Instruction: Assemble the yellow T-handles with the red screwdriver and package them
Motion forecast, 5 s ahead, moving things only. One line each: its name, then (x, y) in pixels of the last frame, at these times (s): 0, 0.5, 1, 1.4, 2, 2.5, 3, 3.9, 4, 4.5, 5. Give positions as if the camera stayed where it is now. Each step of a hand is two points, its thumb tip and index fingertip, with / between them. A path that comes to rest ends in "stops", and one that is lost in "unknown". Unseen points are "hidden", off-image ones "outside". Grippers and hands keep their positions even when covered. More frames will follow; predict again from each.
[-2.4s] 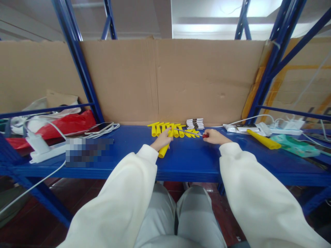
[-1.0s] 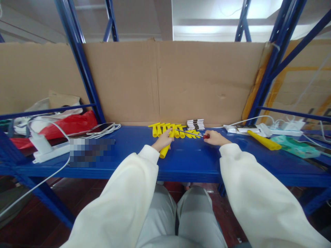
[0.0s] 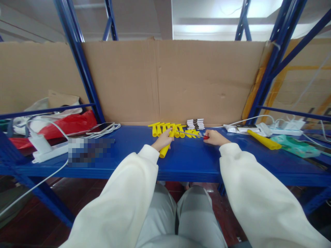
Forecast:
red screwdriver: (205, 137) (204, 138) (205, 136) (205, 135) (205, 138) (201, 142) stops
yellow T-handle: (167, 145) (167, 144) (167, 144) (167, 145) (167, 144) (168, 143) (190, 142) stops
left hand: (173, 140)/(172, 128) (174, 138)/(171, 126) (174, 138)/(171, 127) (173, 138)/(172, 127) (173, 139)/(172, 127) (174, 138)/(174, 123) (193, 139)/(198, 126) (193, 141)/(198, 128) (193, 141)/(197, 127) (193, 140)/(193, 127) (196, 138)/(194, 127)
right hand: (205, 140)/(206, 139) (205, 142)/(204, 139) (205, 139)/(206, 137) (204, 139)/(206, 137) (204, 142)/(204, 139) (199, 147)/(201, 142) (197, 130)/(198, 130) (196, 130)/(201, 132) (195, 130)/(200, 132) (208, 134)/(209, 136) (207, 135)/(207, 136)

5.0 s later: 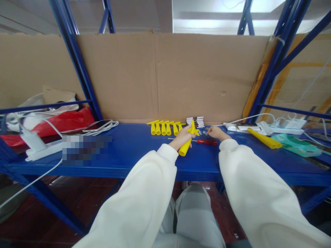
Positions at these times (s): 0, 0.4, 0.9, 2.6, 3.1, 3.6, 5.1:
yellow T-handle: (188, 141) (194, 135) (196, 134) (177, 136) stops
thin metal blade: hidden hidden hidden (196, 132) (212, 129) hidden hidden
left hand: (195, 136)/(193, 125) (201, 130)/(204, 125) (201, 129)/(204, 126) (178, 138)/(190, 133) stops
right hand: (206, 133)/(207, 134) (203, 126)/(203, 127) (207, 127)/(208, 127) (195, 134)/(196, 134) (210, 131)/(213, 132) unknown

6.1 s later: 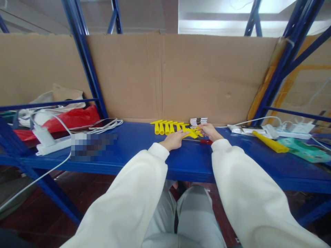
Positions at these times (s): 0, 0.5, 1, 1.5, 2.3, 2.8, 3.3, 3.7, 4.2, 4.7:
yellow T-handle: (182, 136) (182, 136) (183, 133) (193, 129) (165, 115) (153, 127) stops
left hand: (180, 138)/(189, 133) (180, 139)/(190, 133) (180, 137)/(188, 126) (182, 136)/(187, 126) (162, 124)/(161, 118) (154, 131)/(153, 130) (153, 133)/(154, 129) (156, 133)/(157, 129) (154, 133)/(156, 129) (161, 128)/(163, 123)
right hand: (197, 127)/(198, 126) (195, 130)/(194, 130) (187, 128)/(185, 130) (204, 122)/(203, 123) (209, 117)/(205, 117) (204, 118)/(201, 120) (203, 119)/(200, 120) (202, 119)/(200, 121) (202, 120)/(199, 121) (200, 121)/(199, 121)

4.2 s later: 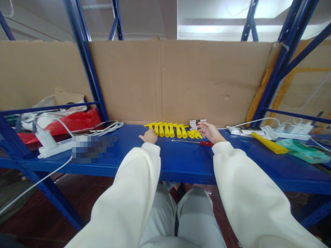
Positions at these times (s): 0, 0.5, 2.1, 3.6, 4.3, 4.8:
yellow T-handle: (271, 145) (271, 145) hidden (187, 132) (178, 133) (162, 127)
left hand: (154, 135)/(156, 131) (161, 130)/(163, 125) (170, 134)/(176, 132) (178, 127)/(177, 126) (172, 121)/(173, 125) (162, 116)/(167, 120)

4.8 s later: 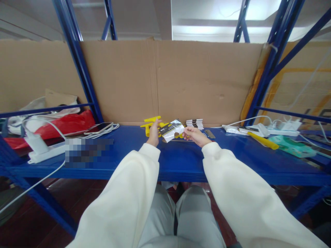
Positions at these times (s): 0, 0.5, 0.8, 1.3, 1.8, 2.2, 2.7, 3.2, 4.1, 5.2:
red screwdriver: (198, 142) (198, 142) (198, 142) (198, 142) (198, 142) (198, 142) (198, 142) (200, 142) (202, 136) (203, 135)
yellow T-handle: (158, 127) (157, 127) (158, 130) (162, 136) (168, 140) (170, 142) (169, 141) (166, 143) stops
black and white packaging card: (172, 130) (179, 133) (181, 132) (189, 126) (197, 117) (193, 117) stops
left hand: (158, 116)/(163, 120) (162, 123)/(158, 124) (161, 124)/(155, 118) (165, 125)/(163, 120) (172, 130)/(173, 129) (175, 131)/(174, 128) (175, 130)/(175, 128) (171, 134)/(171, 130) (171, 136)/(172, 134) (171, 136)/(173, 134)
right hand: (181, 130)/(184, 133) (184, 126)/(188, 129) (185, 126)/(189, 125) (195, 121)/(198, 124) (204, 118)/(206, 117) (199, 117)/(200, 114) (200, 122)/(201, 120) (199, 141)/(201, 140) (200, 139)/(202, 138) (201, 137)/(201, 136)

